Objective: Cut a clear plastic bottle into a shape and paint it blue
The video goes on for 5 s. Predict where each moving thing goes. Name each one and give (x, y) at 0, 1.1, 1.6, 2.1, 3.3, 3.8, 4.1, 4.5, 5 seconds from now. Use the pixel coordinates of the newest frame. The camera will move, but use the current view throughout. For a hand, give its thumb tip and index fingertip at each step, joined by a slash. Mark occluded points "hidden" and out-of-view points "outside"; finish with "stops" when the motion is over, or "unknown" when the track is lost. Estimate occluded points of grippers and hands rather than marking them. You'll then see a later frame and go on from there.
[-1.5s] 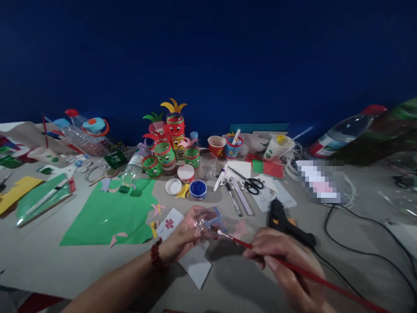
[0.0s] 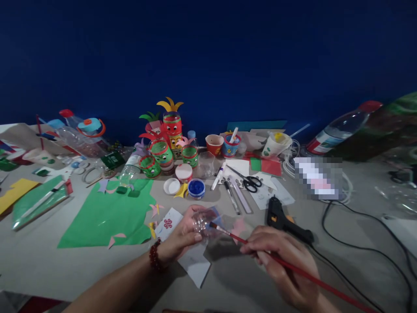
long red paintbrush: (287, 265) (283, 268) (285, 267) (278, 267) (285, 274) (285, 275) (282, 273) (282, 276) (282, 277)
right hand: (265, 251)/(253, 253) (268, 253)/(255, 257) (271, 255)/(255, 255) (267, 260)/(251, 258) (267, 260)/(251, 260) (266, 261)/(251, 264) (265, 261)/(249, 261) (264, 262)/(248, 263) (267, 263)/(250, 265)

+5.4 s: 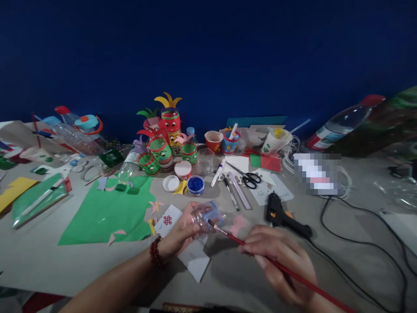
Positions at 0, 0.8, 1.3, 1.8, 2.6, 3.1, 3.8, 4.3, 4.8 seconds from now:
long red paintbrush: (281, 266) (287, 265) (288, 266) (281, 266) (287, 266) (288, 265) (282, 257) (287, 264) (289, 269)
right hand: (264, 256)/(249, 253) (267, 249)/(252, 251) (269, 250)/(253, 253) (266, 254)/(250, 256) (271, 252)/(256, 255) (271, 251)/(257, 255) (269, 247)/(254, 250) stops

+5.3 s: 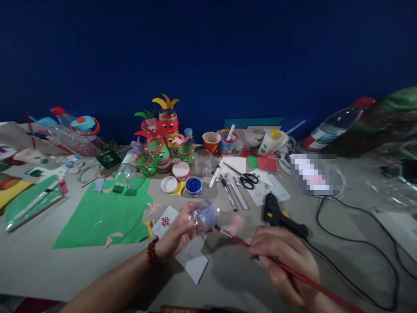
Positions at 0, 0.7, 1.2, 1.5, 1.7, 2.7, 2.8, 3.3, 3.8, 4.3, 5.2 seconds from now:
cut clear plastic bottle piece: (205, 217) (204, 217) (203, 218) (201, 217) (199, 214) (197, 210) (199, 208) (209, 197) (204, 200) (207, 199) (207, 201)
long red paintbrush: (287, 270) (286, 263) (277, 257) (279, 246) (287, 243) (333, 238) (383, 243) (355, 198) (331, 197) (325, 201) (326, 202)
left hand: (194, 222)/(201, 207) (193, 221)/(201, 207) (194, 225)/(202, 207) (191, 220)/(201, 205) (185, 219)/(196, 201) (192, 231)/(196, 190) (192, 231)/(194, 189) (202, 218)/(206, 183) (197, 216)/(203, 184) (199, 219)/(205, 186) (201, 219)/(206, 187)
right hand: (269, 250)/(254, 255) (266, 250)/(251, 251) (263, 249)/(248, 251) (272, 252)/(260, 252) (286, 243)/(267, 235) (278, 223)/(272, 226) (291, 220)/(282, 221) (280, 198)/(275, 203) (262, 200)/(258, 203) (255, 201)/(252, 207) (252, 202)/(248, 209)

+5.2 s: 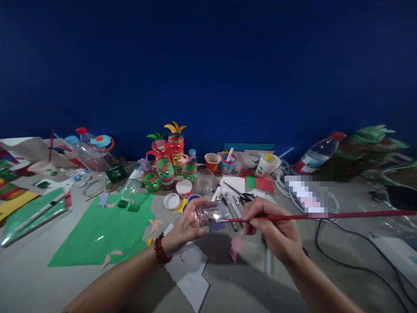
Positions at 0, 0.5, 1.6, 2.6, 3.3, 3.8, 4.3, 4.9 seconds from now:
long red paintbrush: (306, 217) (307, 217) (308, 223) (308, 225) (307, 227) (306, 232) stops
right hand: (250, 217)/(246, 223) (250, 218)/(246, 224) (252, 219)/(249, 226) (251, 220)/(248, 228) (255, 217)/(246, 218) (253, 222)/(246, 230) (253, 225)/(246, 235) (252, 227)/(245, 237)

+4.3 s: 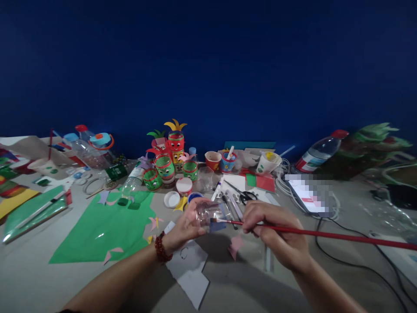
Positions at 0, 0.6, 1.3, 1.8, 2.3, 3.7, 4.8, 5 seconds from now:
long red paintbrush: (308, 233) (308, 234) (308, 232) (307, 230) (309, 231) (311, 234) (310, 255) (309, 256)
right hand: (254, 224)/(247, 234) (253, 226)/(246, 235) (254, 222)/(247, 232) (253, 220)/(246, 228) (255, 223)/(249, 235) (258, 220)/(251, 229) (258, 243)/(251, 253) (258, 243)/(249, 252)

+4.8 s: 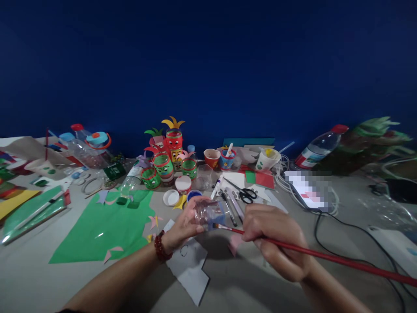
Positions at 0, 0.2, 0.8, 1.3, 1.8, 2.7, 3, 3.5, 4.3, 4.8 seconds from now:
long red paintbrush: (309, 252) (308, 253) (313, 246) (312, 249) (301, 261) (305, 262) (307, 262) (298, 259) (311, 228) (313, 237)
left hand: (204, 230)/(209, 201) (204, 230)/(210, 201) (202, 228)/(209, 202) (200, 227)/(209, 202) (198, 221)/(207, 202) (196, 216)/(204, 196) (196, 214)/(203, 194) (195, 215)/(204, 196) (204, 234)/(211, 203) (204, 234)/(210, 203)
right hand: (256, 240)/(250, 250) (256, 240)/(247, 250) (264, 234)/(260, 244) (262, 235)/(254, 243) (257, 237)/(247, 246) (261, 238)/(250, 247) (261, 238)/(249, 247) (254, 234)/(241, 241) (259, 219)/(252, 228) (260, 226)/(256, 237)

